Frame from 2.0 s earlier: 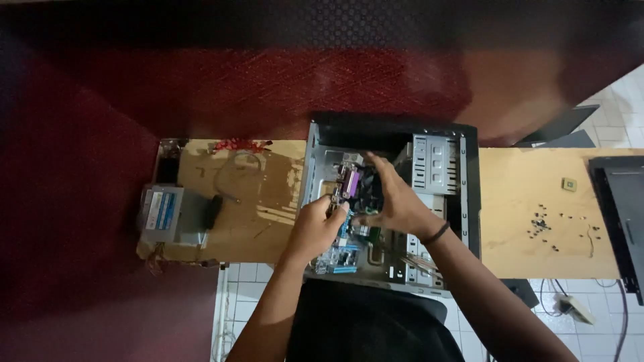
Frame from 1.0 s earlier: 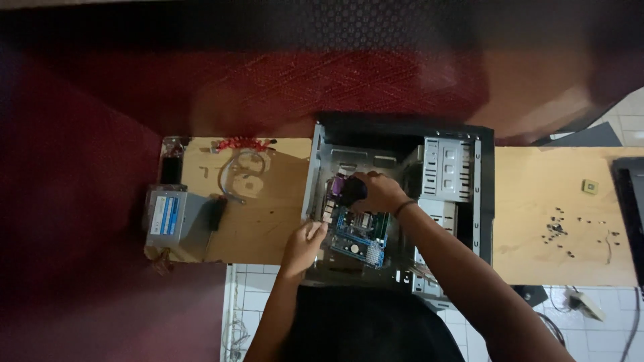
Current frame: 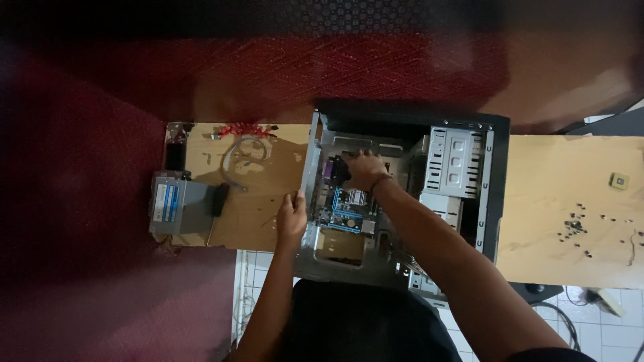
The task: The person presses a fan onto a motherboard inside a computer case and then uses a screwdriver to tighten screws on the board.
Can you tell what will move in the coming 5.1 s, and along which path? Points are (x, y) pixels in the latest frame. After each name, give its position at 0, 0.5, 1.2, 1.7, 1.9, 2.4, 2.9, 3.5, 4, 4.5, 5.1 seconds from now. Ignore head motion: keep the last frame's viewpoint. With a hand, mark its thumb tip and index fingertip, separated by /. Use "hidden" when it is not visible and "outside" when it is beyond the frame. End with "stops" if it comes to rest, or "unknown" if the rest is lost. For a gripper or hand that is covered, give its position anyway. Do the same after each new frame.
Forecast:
left hand: (300, 192)/(294, 193) (303, 195)/(303, 202) (302, 195)/(303, 198) (305, 202)/(299, 195) (304, 203)/(299, 196) (308, 202)/(297, 197) (308, 203)/(298, 197) (306, 203)/(292, 198) (309, 201)/(300, 198) stops
right hand: (339, 187)/(343, 159) (340, 189)/(339, 159) (339, 190)/(339, 164) (338, 191)/(339, 164) (338, 190)/(337, 163) (340, 190)/(338, 161) (338, 191)/(334, 159) (349, 192)/(369, 168) (358, 202)/(367, 193) (356, 202)/(368, 191) (357, 202)/(362, 206)

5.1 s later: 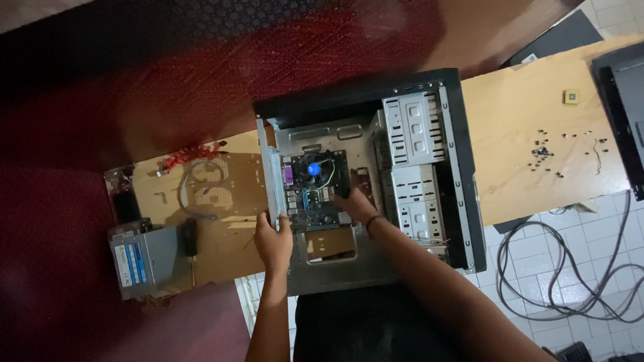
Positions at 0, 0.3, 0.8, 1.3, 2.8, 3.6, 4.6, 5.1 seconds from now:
black and red screwdriver: (191, 248) (191, 248) (188, 236) (204, 234) (550, 218) (536, 190) (464, 256) (428, 321)
left hand: (282, 215)/(272, 212) (282, 213)/(270, 212) (209, 240)/(192, 238) (209, 234)/(189, 237) unknown
right hand: (331, 197)/(337, 199) (332, 202)/(344, 194) (367, 230)/(366, 223) (382, 227)/(382, 218) (553, 182)/(553, 178) (542, 167)/(536, 171) (427, 240)/(429, 236) (381, 311)/(390, 278)

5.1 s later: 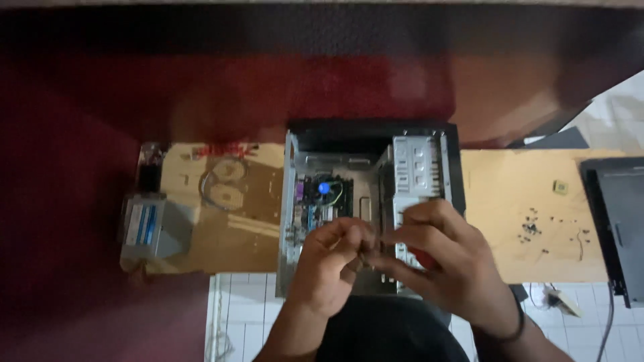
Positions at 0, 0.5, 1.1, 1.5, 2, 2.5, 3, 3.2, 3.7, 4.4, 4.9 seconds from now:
black and red screwdriver: (423, 258) (588, 278) (539, 259) (459, 225) (428, 205) (422, 203) (416, 205) (413, 205) (424, 202) (416, 201) (408, 187)
small screw: hidden (387, 238) (401, 223) (356, 194) (346, 187) (343, 185) (345, 184) (341, 183) (358, 178) (373, 189) (369, 177)
left hand: (357, 234)/(364, 247) (375, 218)/(389, 227) (394, 215)/(405, 220) (351, 195)/(357, 190) (339, 181)/(346, 177) (336, 180)/(346, 175) (340, 179)/(349, 174) (335, 177)/(347, 173) (348, 187)/(352, 191) (354, 204)/(333, 178) (349, 211)/(334, 177)
right hand: (380, 268)/(393, 238) outside outside (497, 268)/(514, 252) (461, 228)/(475, 215) (459, 225)/(472, 217) (448, 229)/(462, 223) (446, 230)/(460, 225) (456, 222)/(470, 215) (431, 210)/(440, 201) (426, 197)/(433, 188)

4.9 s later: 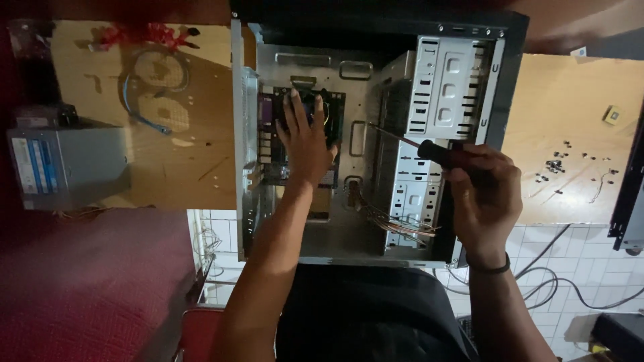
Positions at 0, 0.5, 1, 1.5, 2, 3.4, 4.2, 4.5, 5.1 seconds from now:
black and red screwdriver: (431, 151) (427, 154) (437, 157) (442, 156) (443, 157) (449, 152) (419, 135) (418, 124) (375, 94)
small screw: (370, 125) (369, 127) (382, 131) (385, 130) (384, 129) (382, 119) (358, 96) (360, 86) (335, 95)
left hand: (336, 144)/(318, 97) (336, 133)/(317, 93) (341, 134)/(318, 95) (341, 138)/(315, 96) (339, 137)/(321, 98) (334, 137)/(314, 97) (341, 128)/(316, 100) (338, 131)/(315, 99) (337, 135)/(317, 97)
right hand: (456, 171)/(472, 161) (453, 172)/(467, 163) (464, 178)/(480, 171) (469, 177)/(487, 167) (470, 182)/(489, 171) (483, 180)/(501, 174) (451, 153)/(462, 147) (443, 145)/(459, 133) (384, 95)/(393, 81)

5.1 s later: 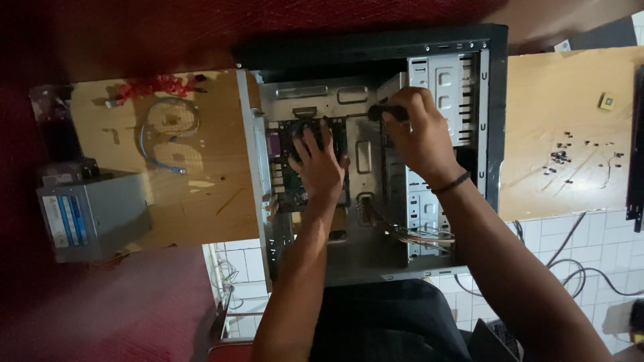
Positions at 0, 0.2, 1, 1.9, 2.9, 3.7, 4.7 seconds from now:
black and red screwdriver: (378, 114) (372, 115) (370, 114) (359, 104) (363, 87) hidden (363, 95)
right hand: (386, 114)/(393, 100) (379, 112)/(384, 103) (378, 115)/(382, 103) (362, 104)/(364, 86) (358, 99)/(363, 79) (346, 109)/(345, 80) (353, 105)/(366, 82)

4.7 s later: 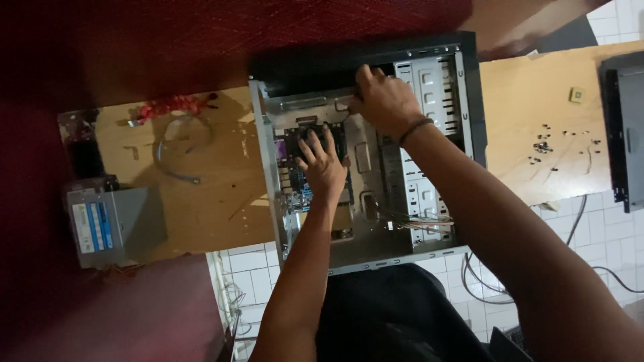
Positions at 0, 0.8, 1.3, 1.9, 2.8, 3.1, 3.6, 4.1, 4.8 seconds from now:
left hand: (348, 157)/(326, 128) (347, 160)/(326, 127) (353, 154)/(327, 128) (353, 155)/(326, 127) (345, 171)/(324, 129) (348, 191)/(349, 164) (350, 196)/(349, 200) (349, 196)/(344, 198) (355, 224)/(346, 198)
right hand: (350, 103)/(359, 83) (333, 102)/(343, 78) (343, 99)/(352, 77) (351, 105)/(353, 81) (348, 103)/(351, 82) (346, 97)/(350, 84) (348, 99)/(353, 89) (357, 101)/(354, 89) (344, 97)/(354, 76)

